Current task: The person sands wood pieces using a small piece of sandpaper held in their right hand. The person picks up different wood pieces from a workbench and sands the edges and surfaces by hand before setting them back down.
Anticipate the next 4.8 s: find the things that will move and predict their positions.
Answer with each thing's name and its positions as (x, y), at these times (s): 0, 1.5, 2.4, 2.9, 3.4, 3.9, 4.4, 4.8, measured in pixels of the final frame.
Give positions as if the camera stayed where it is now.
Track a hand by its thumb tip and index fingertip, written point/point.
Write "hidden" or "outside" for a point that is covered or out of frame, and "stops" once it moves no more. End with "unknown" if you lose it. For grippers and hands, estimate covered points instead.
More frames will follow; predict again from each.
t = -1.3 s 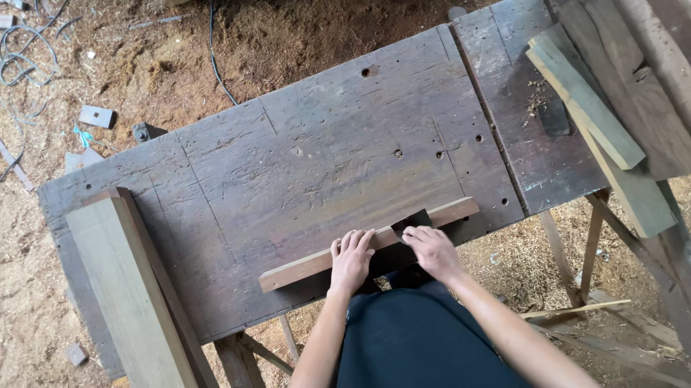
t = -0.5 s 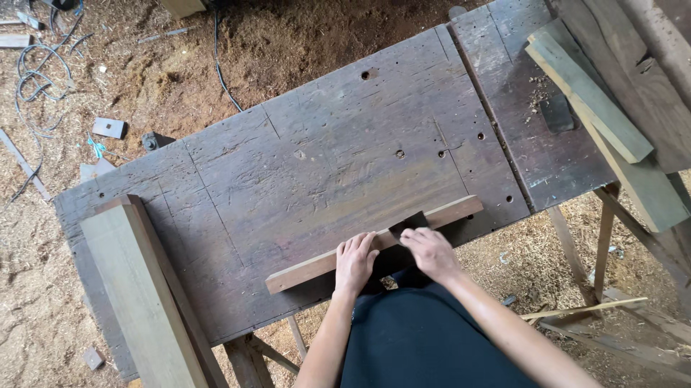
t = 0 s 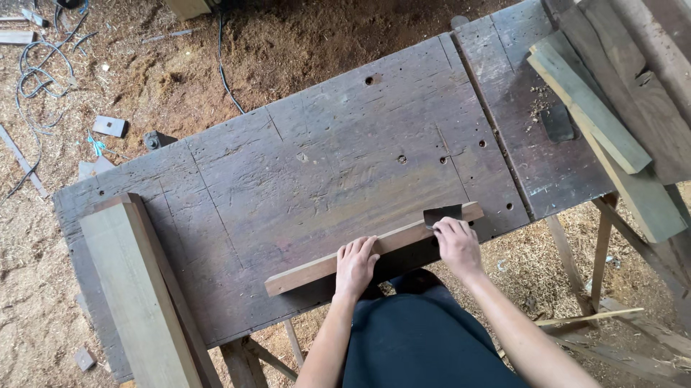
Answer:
small dark sandpaper piece: (443, 216) (441, 209) (420, 219) (407, 232) (438, 217) (434, 219) (415, 240) (437, 238)
right hand: (437, 233)/(436, 228) (439, 228)/(439, 226) (419, 237)/(414, 234) (413, 254)/(407, 248) (432, 234)/(431, 230) (426, 237)/(424, 231) (411, 259)/(404, 252) (445, 242)/(442, 238)

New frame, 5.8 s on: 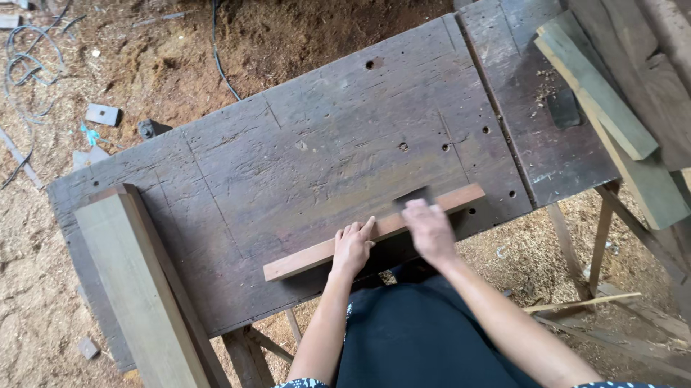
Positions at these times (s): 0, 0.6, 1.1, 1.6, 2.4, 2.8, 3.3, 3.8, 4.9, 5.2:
small dark sandpaper piece: (412, 198) (412, 202) (449, 188) (432, 193) (439, 200) (440, 211) (415, 219) (408, 212) (388, 215) (364, 225)
left hand: (370, 245)/(372, 218) (373, 244)/(374, 217) (374, 240)/(373, 214) (374, 240)/(373, 213) (377, 250)/(380, 223) (382, 255)/(380, 228) (376, 253)/(374, 227) (365, 256)/(352, 236) (345, 253)/(344, 230) (345, 251)/(344, 229)
right hand: (411, 220)/(405, 211) (413, 223)/(406, 215) (438, 201)/(437, 194) (426, 214)/(423, 210) (433, 222)/(425, 215) (435, 232)/(428, 218) (421, 245)/(411, 233) (412, 238)/(404, 225) (387, 231)/(385, 231) (368, 240)/(367, 235)

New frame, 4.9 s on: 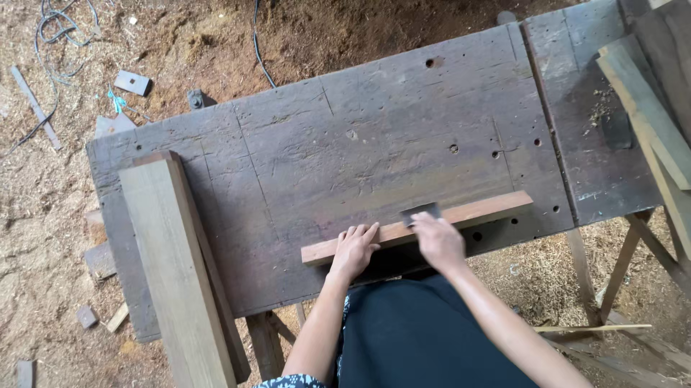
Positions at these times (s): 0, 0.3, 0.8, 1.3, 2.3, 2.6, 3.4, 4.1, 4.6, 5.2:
small dark sandpaper piece: (421, 213) (399, 221) (415, 210) (461, 202) (401, 219) (428, 208) (443, 201) (432, 206) (467, 199) (452, 204)
left hand: (375, 247)/(376, 224) (376, 245)/(376, 223) (375, 242)/(375, 221) (374, 241)/(374, 220) (379, 238)/(376, 218) (384, 238)/(375, 220) stops
right hand: (420, 229)/(416, 229) (403, 236)/(400, 231) (412, 228)/(409, 226) (446, 211)/(446, 205) (400, 237)/(397, 228) (417, 228)/(414, 215) (435, 221)/(430, 208) (433, 221)/(430, 218) (460, 211)/(457, 209) (443, 211)/(440, 212)

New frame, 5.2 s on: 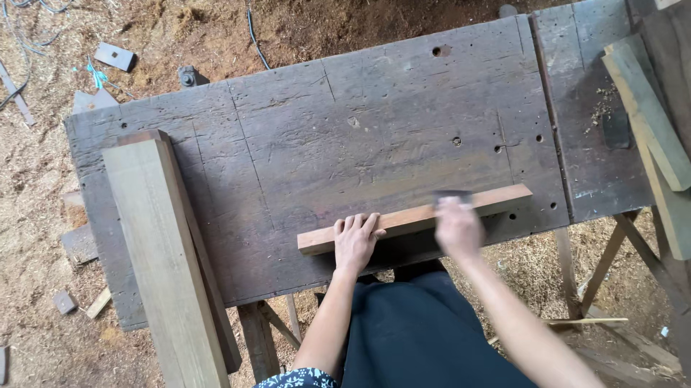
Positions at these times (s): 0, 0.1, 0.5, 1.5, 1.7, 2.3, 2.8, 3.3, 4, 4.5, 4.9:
small dark sandpaper piece: (452, 199) (401, 215) (425, 205) (399, 214) (457, 197) (412, 208) (415, 210) (441, 203) (406, 213) (446, 201) (441, 201)
right hand: (444, 206)/(440, 207) (408, 228)/(403, 224) (420, 221)/(417, 216) (399, 232)/(396, 223) (447, 204)/(448, 197) (409, 226)/(406, 219) (416, 231)/(411, 219) (428, 216)/(431, 207) (400, 235)/(397, 225) (432, 208)/(432, 203) (429, 210)/(431, 206)

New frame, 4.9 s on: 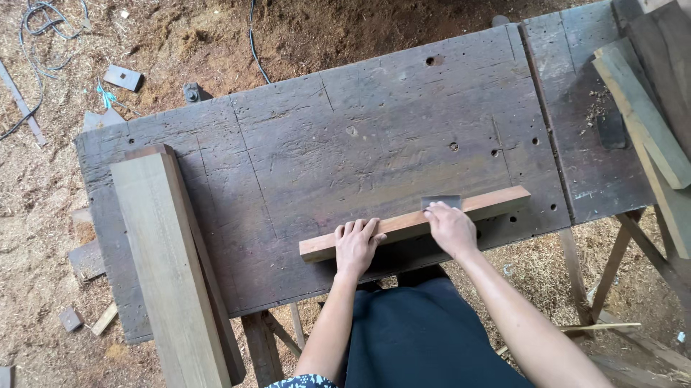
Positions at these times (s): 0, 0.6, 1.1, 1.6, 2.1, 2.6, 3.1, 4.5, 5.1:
small dark sandpaper piece: (441, 204) (404, 214) (453, 202) (428, 205) (437, 204) (417, 210) (455, 202) (450, 208) (450, 206)
right hand: (429, 213)/(431, 209) (399, 235)/(395, 227) (436, 209)/(436, 204) (414, 221)/(411, 219) (421, 215)/(422, 209) (407, 229)/(406, 227) (437, 211)/(438, 206) (435, 218)/(434, 212) (433, 215)/(432, 209)

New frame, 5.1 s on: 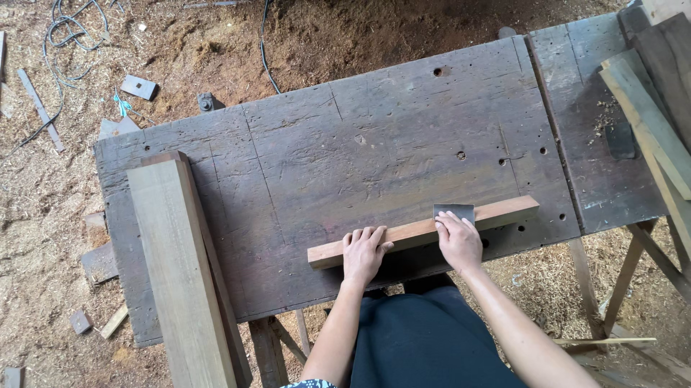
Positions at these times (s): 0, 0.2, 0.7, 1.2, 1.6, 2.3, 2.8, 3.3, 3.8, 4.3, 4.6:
small dark sandpaper piece: (453, 214) (407, 223) (433, 216) (432, 217) (444, 214) (450, 214) (464, 212) (469, 217) (425, 220) (414, 224) (471, 214)
right hand: (437, 222)/(436, 217) (400, 237)/(397, 234) (417, 227)/(416, 220) (413, 230)/(410, 224) (431, 223)/(427, 217) (432, 226)/(433, 216) (447, 221)/(443, 217) (450, 222)/(447, 219) (413, 235)/(408, 233) (407, 241)/(403, 236) (448, 222)/(445, 221)

